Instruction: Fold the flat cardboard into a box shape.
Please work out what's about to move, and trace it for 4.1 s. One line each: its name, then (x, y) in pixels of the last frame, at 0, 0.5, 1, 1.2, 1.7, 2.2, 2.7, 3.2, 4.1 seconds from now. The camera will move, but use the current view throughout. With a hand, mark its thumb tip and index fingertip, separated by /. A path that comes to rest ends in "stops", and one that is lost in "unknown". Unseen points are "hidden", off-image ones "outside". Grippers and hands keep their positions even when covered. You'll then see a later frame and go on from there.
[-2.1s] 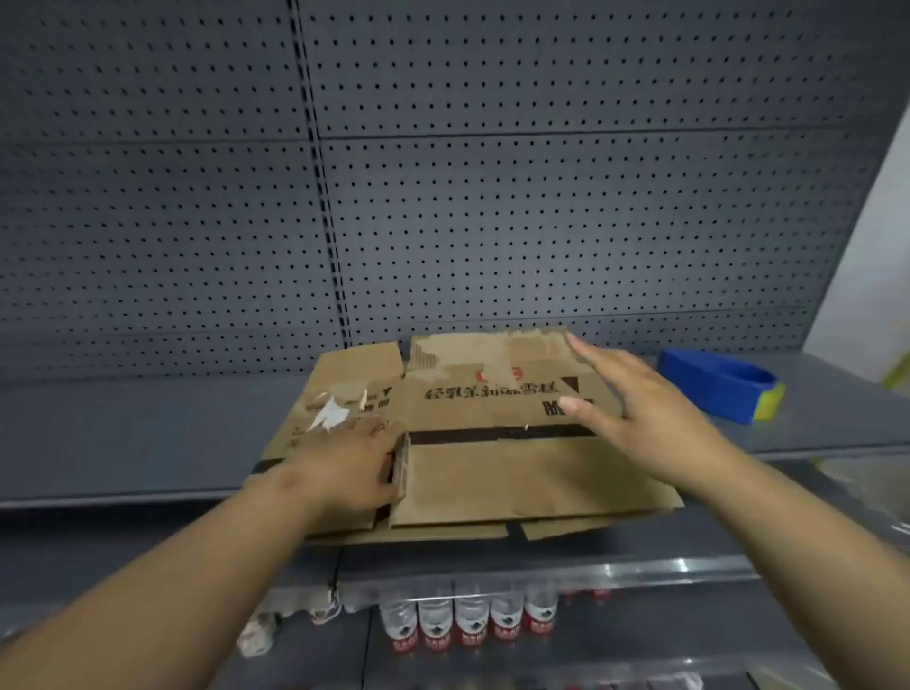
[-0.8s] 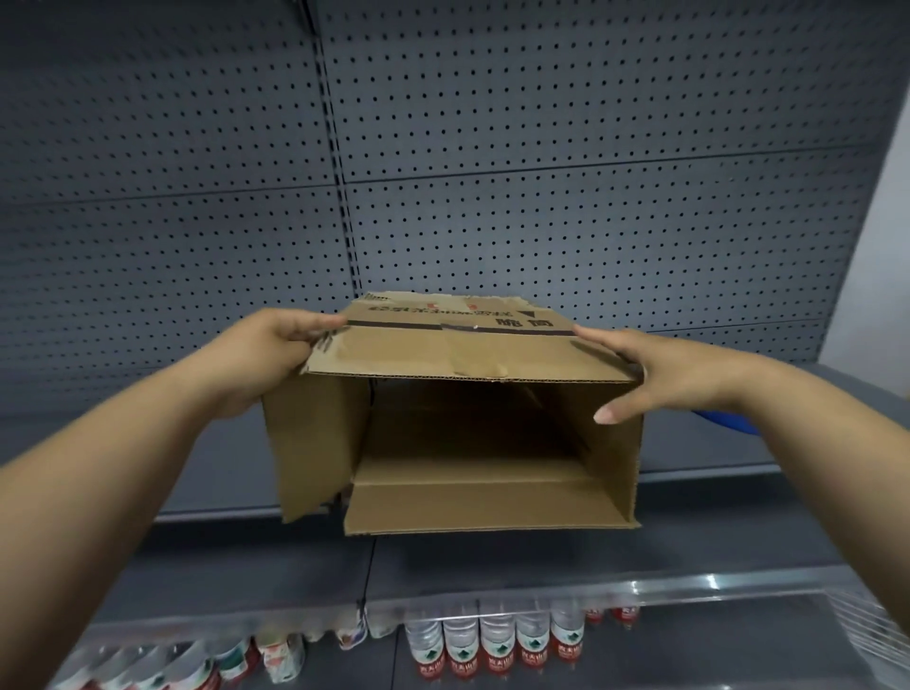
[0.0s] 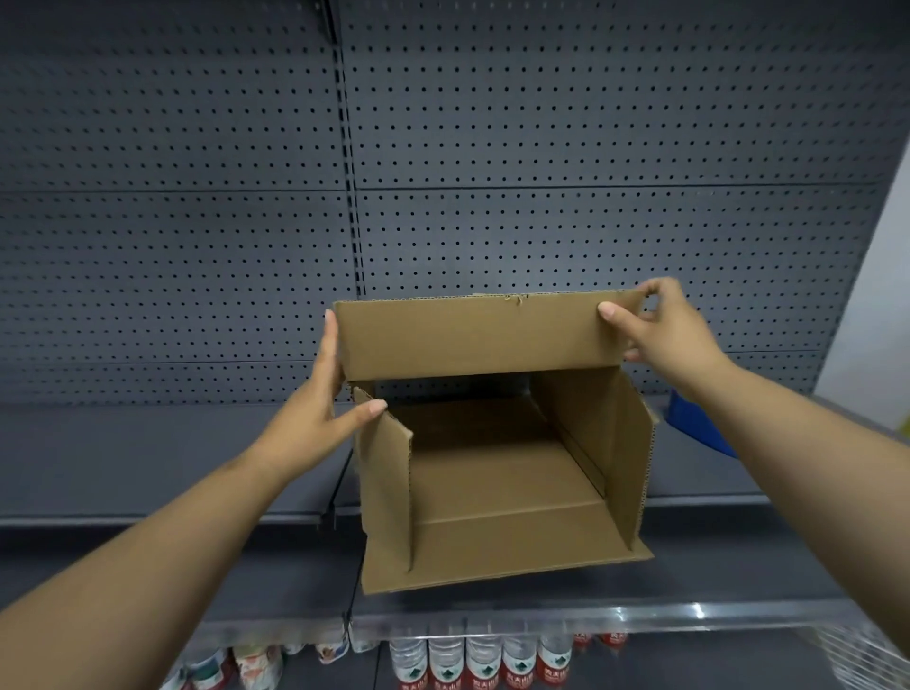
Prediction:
brown cardboard box: (495, 434) (487, 424) (477, 423) (473, 422) (470, 420) (472, 422) (471, 421) (471, 409) (470, 404)
left hand: (389, 400)/(325, 303) (393, 381)/(312, 306) (393, 380)/(294, 313) (381, 387)/(302, 316) (381, 478)/(384, 372) (392, 425)/(384, 361) (390, 427)/(381, 363) (392, 429)/(379, 364) (432, 490)/(434, 371)
right hand: (599, 301)/(626, 292) (633, 361)/(599, 333) (579, 404)/(639, 298) (565, 401)/(602, 315) (577, 462)/(586, 355) (562, 432)/(583, 364) (532, 582)/(499, 457) (524, 470)/(527, 362) (524, 456)/(512, 357)

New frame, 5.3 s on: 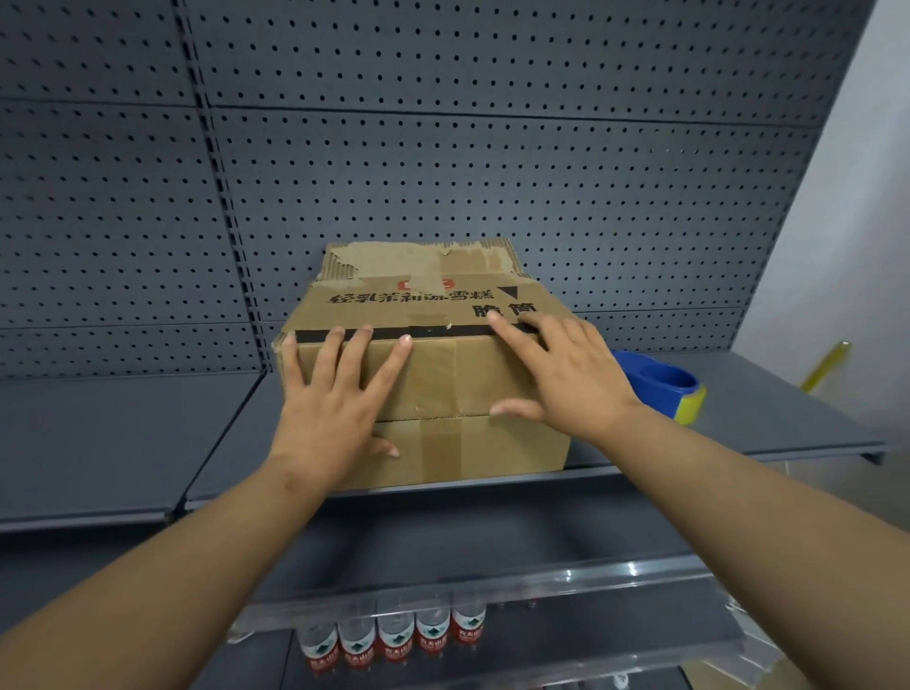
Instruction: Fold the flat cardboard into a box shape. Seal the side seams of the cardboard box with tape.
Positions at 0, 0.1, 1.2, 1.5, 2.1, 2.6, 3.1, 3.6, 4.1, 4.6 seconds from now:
blue tape dispenser: (657, 388) (657, 388) (630, 382) (615, 345) (486, 202) (411, 400) (425, 420) stops
left hand: (391, 465)/(393, 337) (390, 464)/(392, 337) (387, 465)/(393, 332) (387, 464)/(398, 328) (394, 462)/(392, 338) (379, 397)/(373, 344) (364, 418)/(343, 349) (337, 465)/(308, 383) (323, 443)/(302, 389) (313, 439)/(305, 402)
right hand: (491, 400)/(497, 309) (528, 334)/(538, 282) (642, 391)/(624, 353) (625, 355)/(613, 321) (509, 211)/(496, 129) (422, 431)/(394, 366) (427, 453)/(400, 400) (411, 453)/(389, 404) (413, 467)/(387, 420) (430, 498)/(386, 435)

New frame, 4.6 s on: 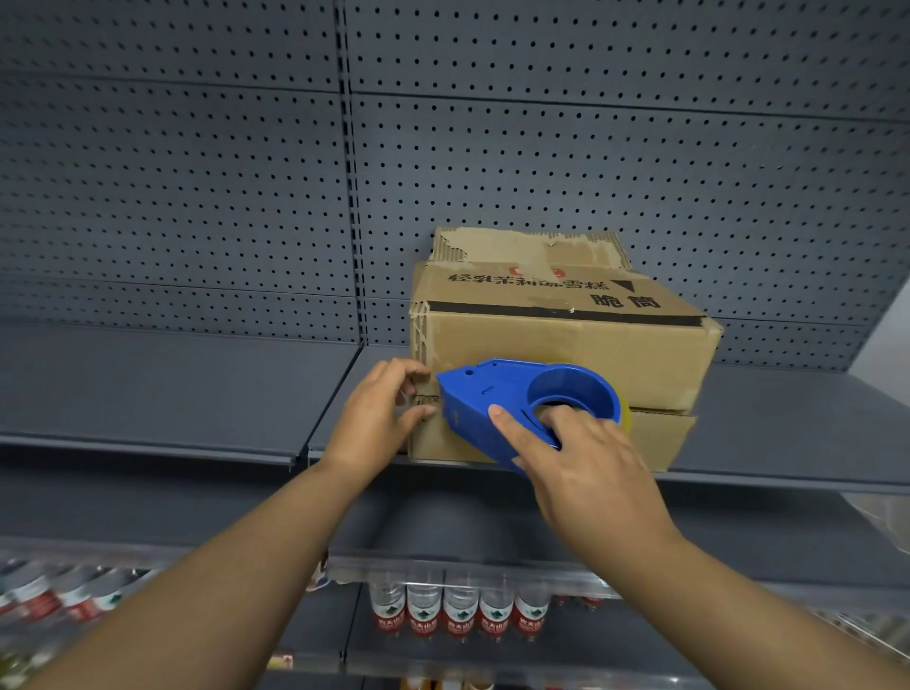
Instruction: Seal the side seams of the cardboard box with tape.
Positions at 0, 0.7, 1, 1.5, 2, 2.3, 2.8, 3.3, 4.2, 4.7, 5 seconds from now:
blue tape dispenser: (529, 410) (533, 414) (531, 415) (527, 417) (519, 413) (513, 411) (508, 410) (507, 411) (503, 412) (542, 412) (574, 413)
left hand: (431, 406)/(427, 372) (433, 385)/(447, 363) (433, 374)/(440, 379) (429, 391)/(419, 389) (412, 387)/(411, 388) (409, 390)/(403, 388) (397, 376)/(402, 395) (404, 372)/(413, 376) (419, 366)/(431, 352) (427, 364)/(431, 349) (428, 363)/(429, 348)
right hand: (545, 476)/(511, 409) (546, 471)/(517, 409) (548, 473)/(514, 411) (553, 477)/(509, 412) (539, 476)/(501, 409) (524, 475)/(491, 408) (517, 478)/(488, 407) (517, 478)/(487, 409) (490, 466)/(481, 405) (537, 452)/(513, 403) (574, 447)/(545, 401)

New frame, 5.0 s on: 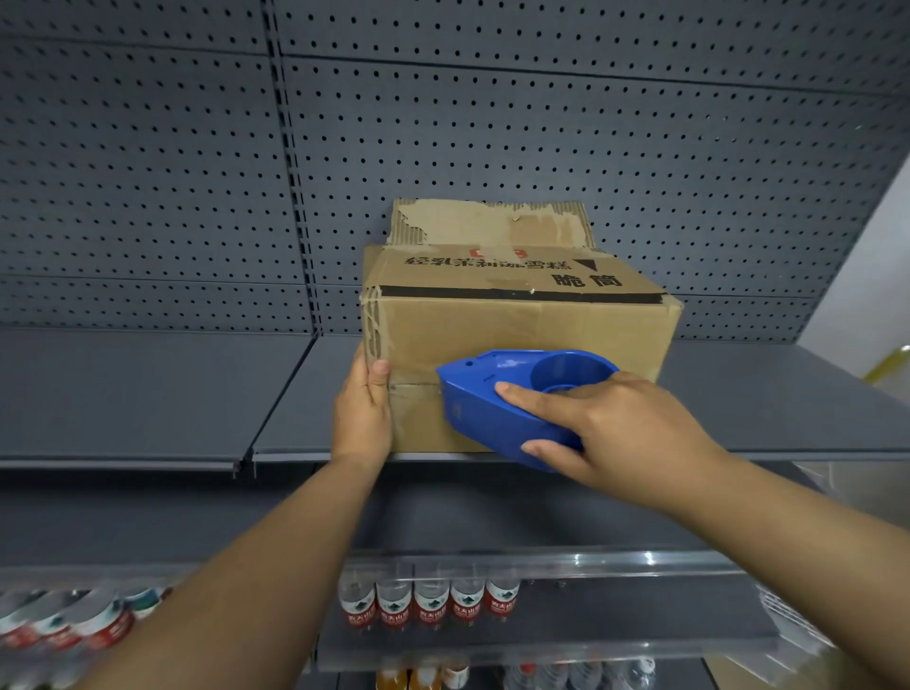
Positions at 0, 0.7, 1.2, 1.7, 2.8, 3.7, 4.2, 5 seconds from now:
blue tape dispenser: (529, 403) (559, 404) (569, 405) (583, 404) (687, 408) (755, 409) (780, 411) (756, 401)
left hand: (378, 355)/(380, 338) (374, 349)/(355, 331) (463, 364)/(453, 305) (470, 362)/(455, 302) (571, 358)/(595, 311) (570, 359)/(598, 312) stops
right hand: (529, 439)/(500, 391) (541, 454)/(530, 398) (552, 437)/(529, 391) (578, 436)/(543, 384) (652, 426)/(626, 360) (760, 439)/(722, 388) (796, 442)/(756, 392) (754, 431)/(731, 375)

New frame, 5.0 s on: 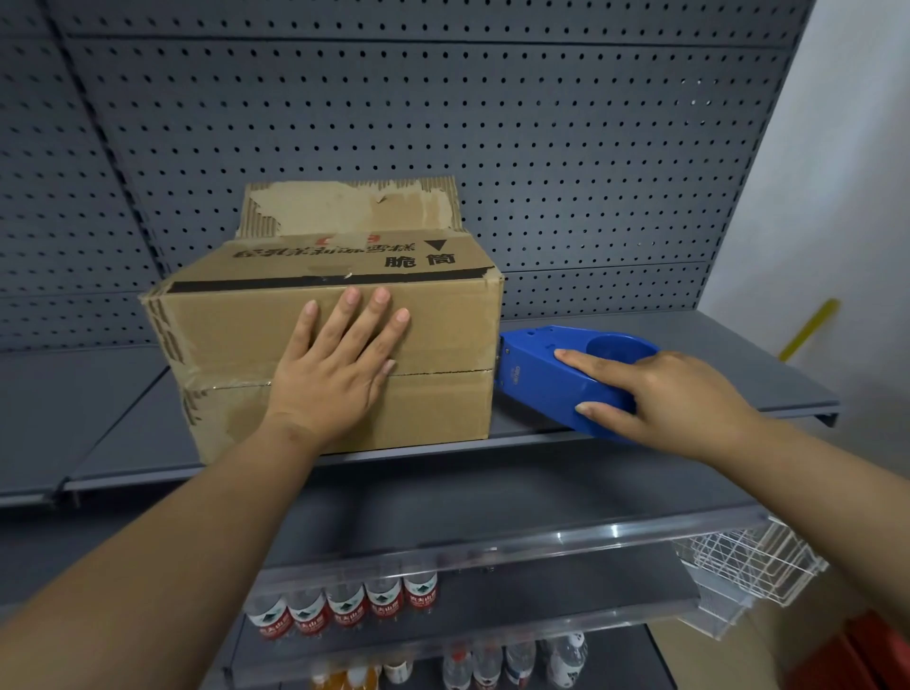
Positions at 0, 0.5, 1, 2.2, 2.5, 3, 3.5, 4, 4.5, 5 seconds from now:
brown cardboard box: (336, 327) (339, 328) (339, 327) (336, 327) (335, 329) (334, 327) (343, 329) (342, 336) (365, 333) (365, 333)
blue tape dispenser: (580, 377) (581, 369) (588, 365) (578, 353) (574, 372) (574, 381) (575, 317) (557, 304) (558, 219) (274, 267)
left hand: (391, 354)/(402, 302) (425, 372)/(409, 298) (425, 373)/(416, 298) (425, 373)/(414, 300) (425, 376)/(412, 302) (423, 374)/(409, 300) (428, 373)/(432, 311) (488, 375)/(492, 360) (462, 342)/(477, 301) (188, 5)/(294, 101)
right hand: (578, 408)/(558, 352) (588, 400)/(562, 332) (597, 391)/(583, 321) (584, 394)/(560, 356) (577, 396)/(549, 351) (574, 421)/(556, 371) (563, 328)/(557, 273) (554, 312)/(560, 253) (560, 230)/(586, 151) (252, 316)/(341, 174)

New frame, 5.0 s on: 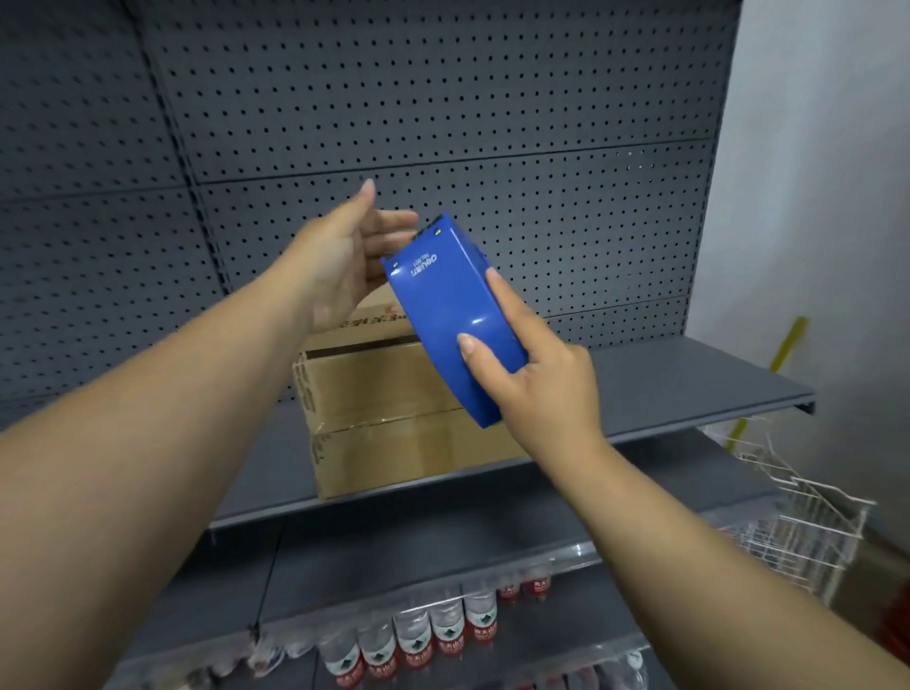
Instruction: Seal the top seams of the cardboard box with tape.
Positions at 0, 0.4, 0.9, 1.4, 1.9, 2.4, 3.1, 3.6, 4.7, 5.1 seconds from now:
brown cardboard box: (405, 391) (405, 391) (405, 391) (405, 391) (405, 391) (405, 391) (366, 377) (368, 378) (380, 366) (382, 363)
blue tape dispenser: (458, 319) (414, 426) (468, 460) (633, 401) (654, 358) (603, 399) (578, 409) (582, 408) (578, 401) (575, 403)
left hand: (376, 185)/(424, 225) (378, 243)/(407, 338) (438, 296)/(447, 329) (556, 296)/(578, 306) (611, 251)/(607, 267) (558, 287)/(547, 295) (548, 307)/(522, 285) (555, 320)/(537, 312) (548, 292)/(537, 285) (540, 279)/(528, 278)
right hand: (465, 342)/(480, 266) (417, 467)/(467, 355) (472, 505)/(510, 409) (627, 413)/(662, 333) (658, 373)/(674, 318) (600, 408)/(632, 366) (578, 420)/(597, 379) (578, 420)/(606, 378) (573, 409)/(593, 368) (569, 405)/(590, 367)

